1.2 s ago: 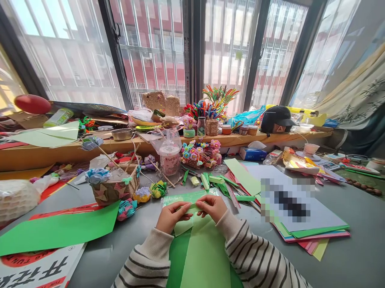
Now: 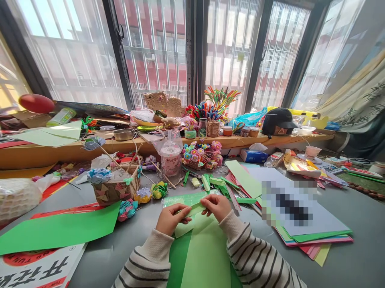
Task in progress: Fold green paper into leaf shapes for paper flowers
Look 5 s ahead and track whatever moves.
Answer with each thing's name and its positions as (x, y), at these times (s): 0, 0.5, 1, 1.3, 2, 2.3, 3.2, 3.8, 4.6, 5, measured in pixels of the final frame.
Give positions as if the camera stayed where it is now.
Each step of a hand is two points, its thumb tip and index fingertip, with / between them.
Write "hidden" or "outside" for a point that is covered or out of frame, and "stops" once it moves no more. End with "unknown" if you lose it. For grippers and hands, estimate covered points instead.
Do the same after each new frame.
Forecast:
small light green folded paper: (196, 210) (194, 210) (194, 211) (194, 208) (192, 200) (188, 209) (192, 210) (194, 202) (193, 207) (192, 208)
left hand: (192, 208)/(190, 210) (193, 208)/(191, 210) (193, 208)/(191, 210) (191, 207)/(189, 208) (189, 203)/(189, 207) (187, 204)/(186, 204) (197, 213)/(189, 201) (192, 206)/(185, 198) (192, 205)/(188, 200) (193, 208)/(190, 204)
right hand: (202, 198)/(203, 202) (196, 206)/(199, 209) (198, 205)/(198, 204) (197, 204)/(199, 207) (200, 199)/(201, 202) (191, 211)/(194, 214) (198, 199)/(200, 205) (199, 202)/(202, 202) (196, 207)/(195, 206) (197, 205)/(196, 205)

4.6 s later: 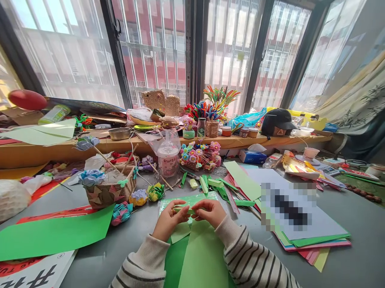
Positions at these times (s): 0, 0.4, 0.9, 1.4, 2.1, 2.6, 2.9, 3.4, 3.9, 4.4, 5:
left hand: (190, 209)/(186, 204) (190, 211)/(188, 207) (190, 211)/(187, 208) (190, 210)/(187, 208) (189, 211)/(186, 208) (189, 211)/(188, 209) (190, 211)/(189, 208) (187, 208)/(187, 205) (184, 204)/(185, 204) (186, 205)/(184, 204) (196, 215)/(193, 220)

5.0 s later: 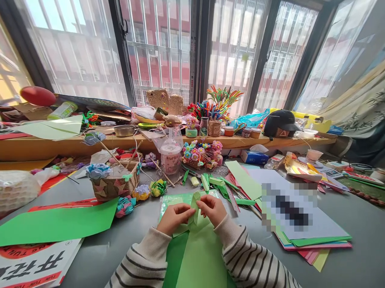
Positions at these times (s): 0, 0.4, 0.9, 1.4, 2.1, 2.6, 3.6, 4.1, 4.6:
small light green folded paper: (195, 208) (194, 209) (195, 208) (196, 205) (192, 202) (195, 197) (191, 210) (191, 213) (189, 216)
left hand: (196, 211)/(194, 215) (198, 212)/(191, 218) (199, 214)/(199, 219) (199, 212)/(198, 219) (188, 204)/(187, 209) (175, 194)/(177, 196) (189, 202)/(188, 206) (188, 201)/(190, 206) (189, 202)/(192, 209)
right hand: (197, 202)/(200, 206) (195, 202)/(199, 208) (200, 197)/(206, 207) (204, 192)/(209, 204) (199, 198)/(201, 202) (203, 195)/(204, 198) (193, 206)/(194, 214) (195, 206)/(192, 193) (194, 207)/(196, 202)

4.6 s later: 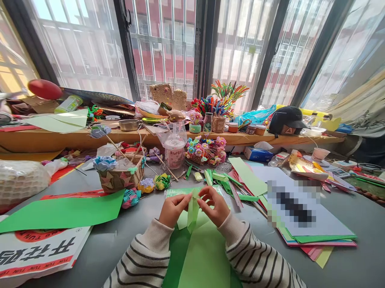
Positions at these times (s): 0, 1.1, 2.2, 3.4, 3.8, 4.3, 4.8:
small light green folded paper: (193, 209) (198, 208) (197, 210) (194, 217) stops
left hand: (193, 196)/(196, 202) (194, 199)/(195, 195) (194, 199)/(195, 193) (192, 196)/(193, 199) stops
right hand: (199, 201)/(200, 196) (202, 195)/(204, 198) (200, 197)/(203, 202) (197, 204)/(191, 196) (197, 205)/(191, 196) (195, 207)/(190, 197) (196, 208)/(189, 199)

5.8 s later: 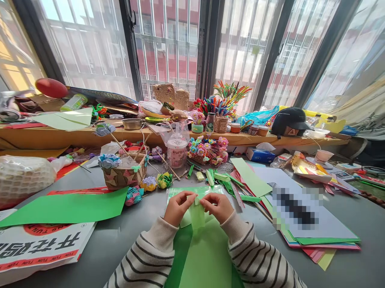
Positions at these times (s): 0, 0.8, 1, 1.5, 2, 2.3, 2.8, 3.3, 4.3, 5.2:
small light green folded paper: (197, 214) (199, 219) (200, 219) (196, 203) (190, 191) (192, 193) (197, 185) (198, 187) stops
left hand: (197, 196)/(197, 197) (202, 205)/(204, 206) (202, 205)/(205, 204) (199, 200)/(199, 196) (197, 194)/(192, 195) (200, 200)/(194, 196) (195, 195)/(189, 188) (196, 197)/(190, 189) (199, 199)/(189, 189) (203, 204)/(193, 192)
right hand: (200, 201)/(201, 206) (202, 200)/(202, 201) (203, 198)/(203, 200) (207, 194)/(207, 196) (206, 192)/(206, 194) (201, 197)/(203, 198) (201, 198)/(202, 203) stops

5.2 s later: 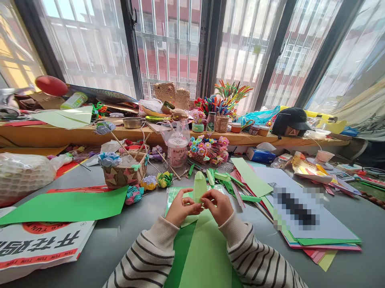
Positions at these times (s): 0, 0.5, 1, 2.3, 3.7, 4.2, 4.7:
small light green folded paper: (200, 189) (198, 188) (196, 187) (196, 188) (187, 190) stops
left hand: (203, 204)/(193, 191) (202, 204)/(193, 192) (202, 202)/(192, 192) (201, 200)/(189, 192) (197, 198)/(189, 191) stops

